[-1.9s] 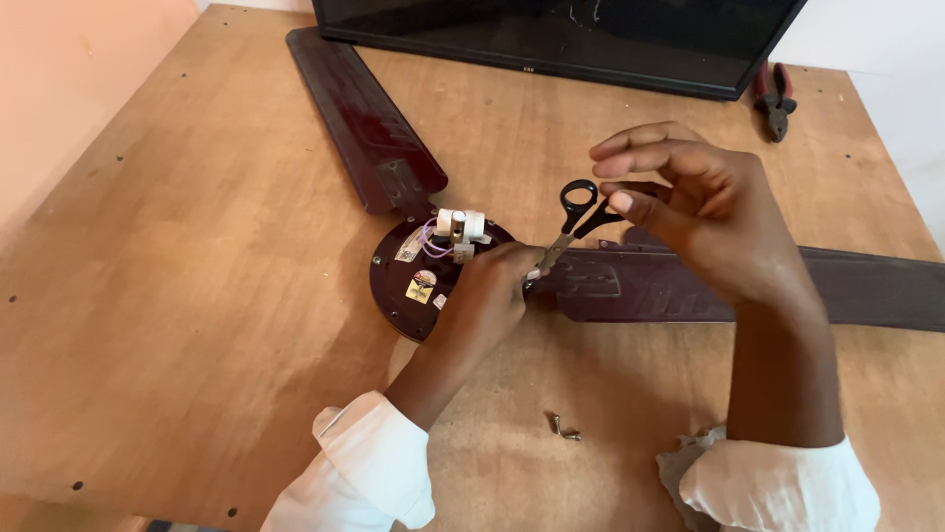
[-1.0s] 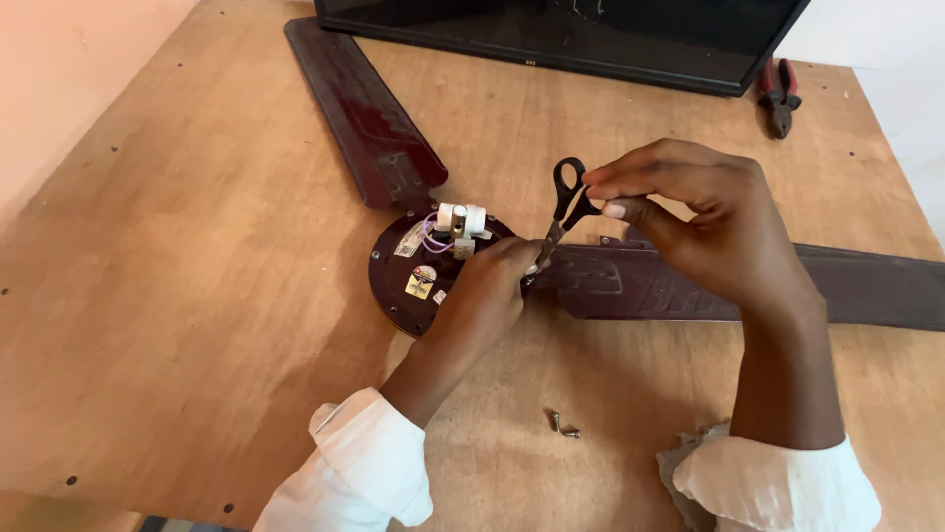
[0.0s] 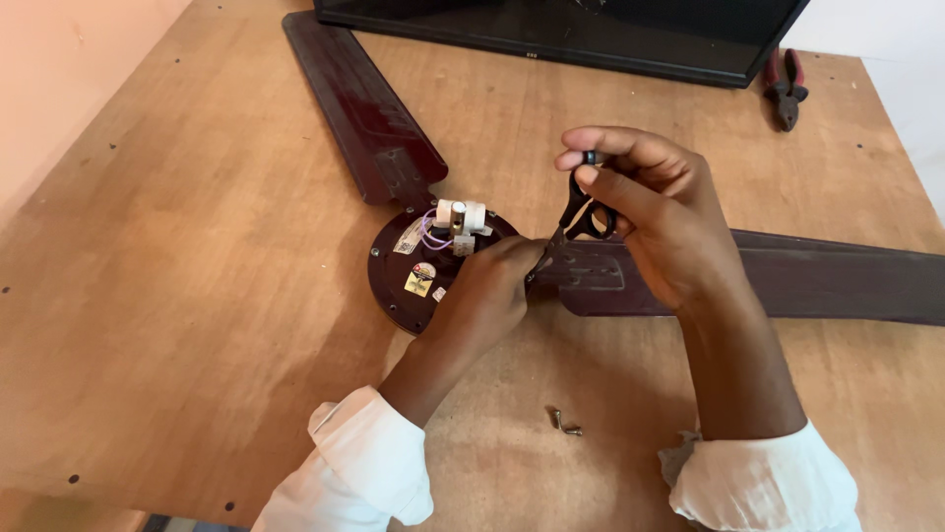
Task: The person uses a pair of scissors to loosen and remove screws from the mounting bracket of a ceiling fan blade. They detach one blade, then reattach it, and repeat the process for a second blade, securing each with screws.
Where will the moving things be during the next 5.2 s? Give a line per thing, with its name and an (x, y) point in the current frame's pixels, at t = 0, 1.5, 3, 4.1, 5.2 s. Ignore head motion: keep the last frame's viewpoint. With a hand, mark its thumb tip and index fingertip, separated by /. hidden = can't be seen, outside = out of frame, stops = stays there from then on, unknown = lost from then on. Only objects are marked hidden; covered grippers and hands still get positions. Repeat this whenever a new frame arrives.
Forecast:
black-handled scissors: (564, 225) (569, 226) (548, 219) (566, 229) (545, 219)
left hand: (523, 273)/(552, 248) (516, 278)/(555, 237) (513, 271)/(544, 224) (513, 279)/(558, 233) (509, 272)/(542, 223)
right hand: (583, 173)/(570, 139) (576, 181)/(576, 154) (577, 190)/(558, 173) (572, 192)/(577, 180) (566, 176)/(582, 166)

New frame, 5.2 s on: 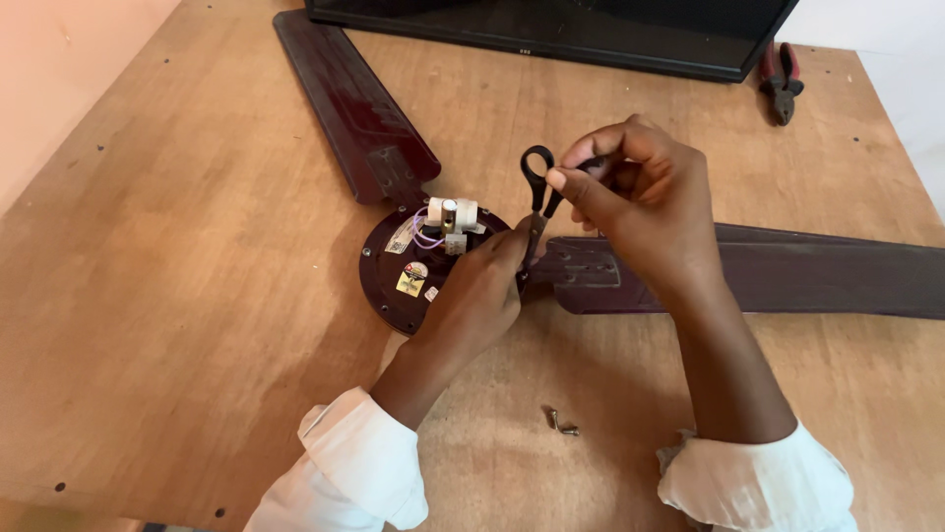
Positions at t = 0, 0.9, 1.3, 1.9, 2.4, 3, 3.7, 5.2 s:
black-handled scissors: (539, 217) (550, 224) (560, 221) (539, 220) (544, 226) (553, 221) (541, 226) (585, 317)
left hand: (504, 271)/(536, 222) (509, 273)/(543, 231) (509, 276)/(546, 230) (510, 270)/(539, 220) (505, 275)/(538, 219) (505, 277)/(541, 220) (506, 274)/(538, 221) (514, 250)/(536, 208)
right hand: (558, 173)/(574, 164) (549, 191)/(561, 162) (571, 172)/(556, 149) (549, 179)/(553, 169) (533, 195)/(552, 180) (562, 165)/(551, 163) (528, 190)/(588, 181) (606, 300)/(626, 285)

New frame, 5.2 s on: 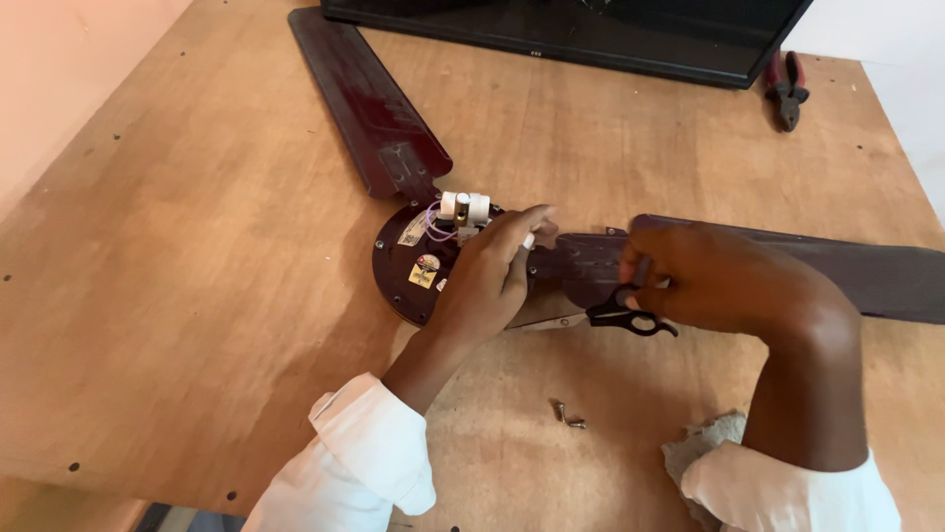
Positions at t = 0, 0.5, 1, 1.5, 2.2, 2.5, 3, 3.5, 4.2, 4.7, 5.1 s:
black-handled scissors: (594, 315) (569, 338) (558, 366) stops
maroon ceiling fan motor with blades: (449, 263) (446, 262) (445, 263) (440, 265) (454, 269) (464, 271) (470, 276) (470, 315) (416, 403) (410, 457) (422, 452)
left hand: (527, 245)/(551, 204) (491, 211)/(483, 173) (497, 209)/(481, 171) (495, 204)/(475, 165) (498, 223)/(459, 193) (510, 256)/(474, 197) (507, 278)/(489, 211) (513, 309)/(483, 249) (462, 382)/(397, 319) (431, 464)/(352, 390) outside/(336, 419)
right hand: (619, 297)/(639, 282) (622, 342)/(604, 324) (601, 329)/(584, 324) (574, 294)/(570, 291) (563, 456)/(570, 420) (572, 445)/(574, 414) (575, 449)/(575, 428) (579, 449)/(582, 431) (583, 458)/(582, 438) stops

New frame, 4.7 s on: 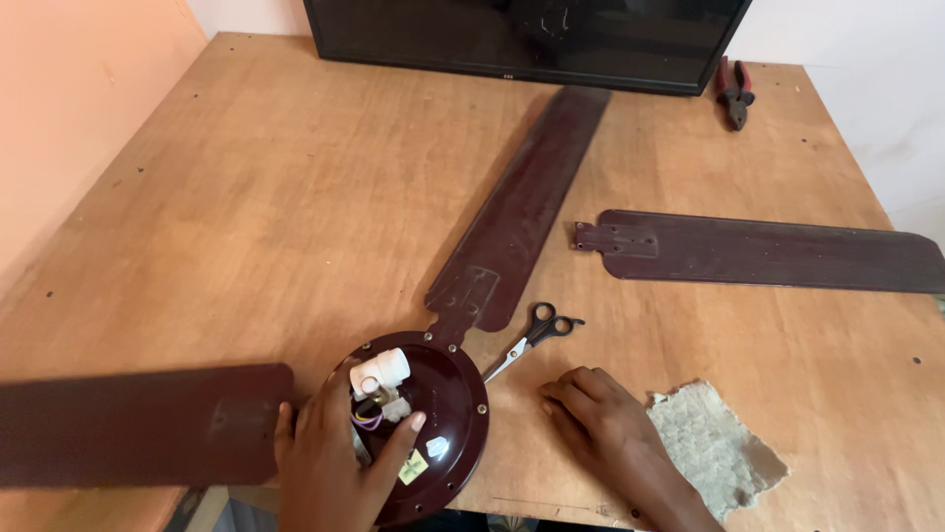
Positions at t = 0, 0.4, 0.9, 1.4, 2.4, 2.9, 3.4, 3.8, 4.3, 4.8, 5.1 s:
maroon ceiling fan motor with blades: (400, 423) (411, 419) (417, 391) (395, 280) (412, 251) (410, 252) (406, 249) (403, 249) stops
single maroon fan blade: (765, 253) (765, 253) (765, 253) (765, 253) (765, 253) (765, 253) (765, 253) (765, 253) (765, 253) (669, 249) (654, 245)
left hand: (417, 421)/(345, 362) (440, 486)/(332, 388) (474, 470)/(343, 395) (454, 329)/(335, 280) (463, 290)/(352, 244) (457, 208)/(432, 162) (453, 232)/(471, 197) (457, 242)/(476, 202) (425, 218)/(437, 187) (424, 223)/(375, 181) (412, 235)/(392, 186)
right hand: (549, 410)/(547, 394) (549, 413)/(547, 396) (550, 413)/(546, 394) (550, 405)/(546, 385) (542, 410)/(541, 394) (546, 408)/(546, 392) (544, 403)/(547, 389) (540, 407)/(535, 386) (591, 307)/(583, 263) (593, 256)/(587, 221) (571, 253)/(563, 222)

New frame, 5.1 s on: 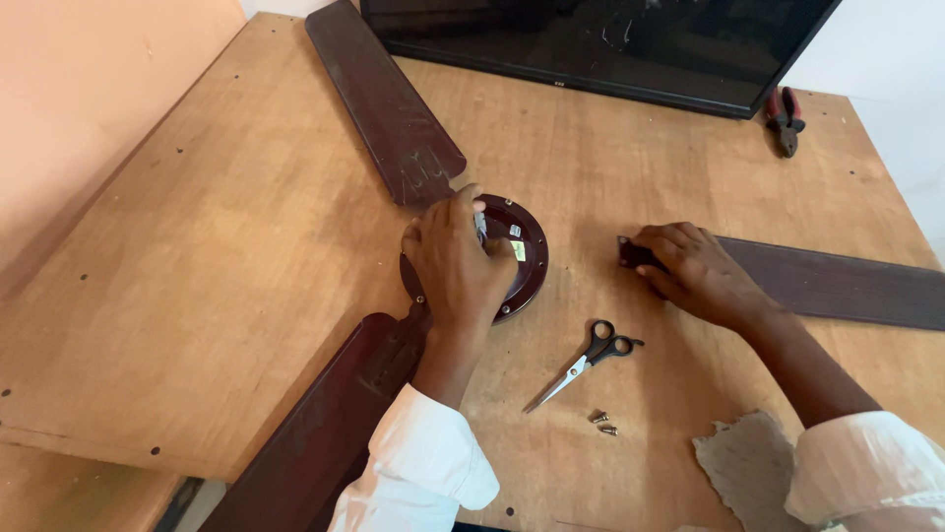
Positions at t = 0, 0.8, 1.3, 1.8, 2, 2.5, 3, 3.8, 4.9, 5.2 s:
single maroon fan blade: (797, 279) (737, 277) stops
small metal screw: (598, 417) (598, 417) (598, 417) (598, 417) (598, 417) (598, 417) (598, 417) (602, 421) (556, 234) (566, 246)
left hand: (489, 241)/(476, 189) (544, 259)/(557, 222) (551, 270)/(534, 235) (555, 267)/(542, 235) (556, 268)/(543, 237) (549, 263)/(545, 260) (548, 270)/(546, 266) stops
right hand: (643, 272)/(637, 238) (570, 277)/(557, 246) (571, 277)/(563, 246) (572, 279)/(565, 246) (575, 279)/(566, 247) (572, 279)/(564, 245) (613, 399)/(590, 388) (620, 422)/(598, 416) (574, 229)/(567, 217) (582, 240)/(577, 232)

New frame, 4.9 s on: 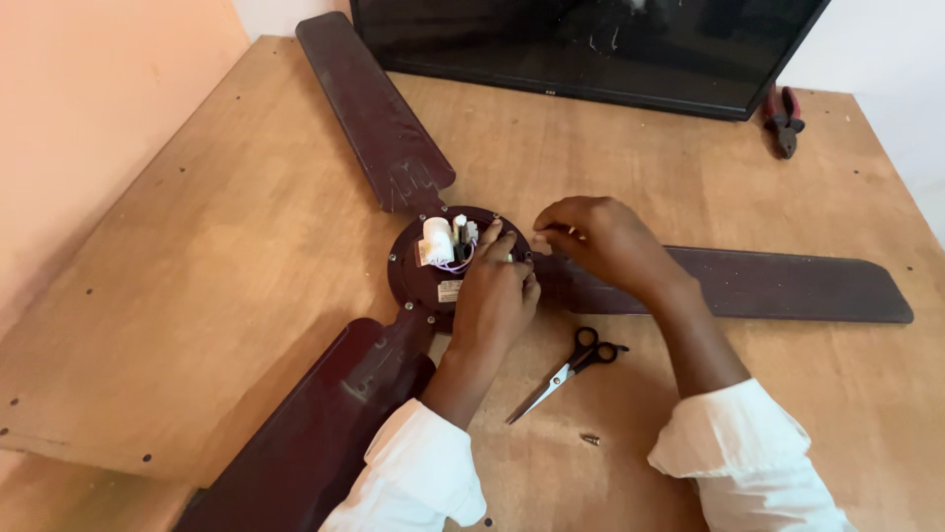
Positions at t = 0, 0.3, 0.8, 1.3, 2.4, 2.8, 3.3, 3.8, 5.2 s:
small metal screw: (533, 242) (546, 253) (682, 140) (551, 227) (534, 255) (532, 253) (525, 250) hidden (521, 244)
left hand: (529, 280)/(526, 273) (529, 282)/(529, 272) (528, 280)/(528, 267) (529, 282)/(528, 269) (530, 281)/(529, 273) (527, 281)/(527, 275) (523, 273)/(517, 244) (521, 272)/(504, 217) (521, 267)/(492, 209)
right hand: (548, 237)/(542, 225) (560, 248)/(555, 239) (704, 138)/(710, 137) (569, 223)/(560, 211) (551, 253)/(540, 246) (542, 253)/(534, 245) (537, 248)/(527, 238) (530, 249)/(527, 240) (531, 222)/(560, 235)

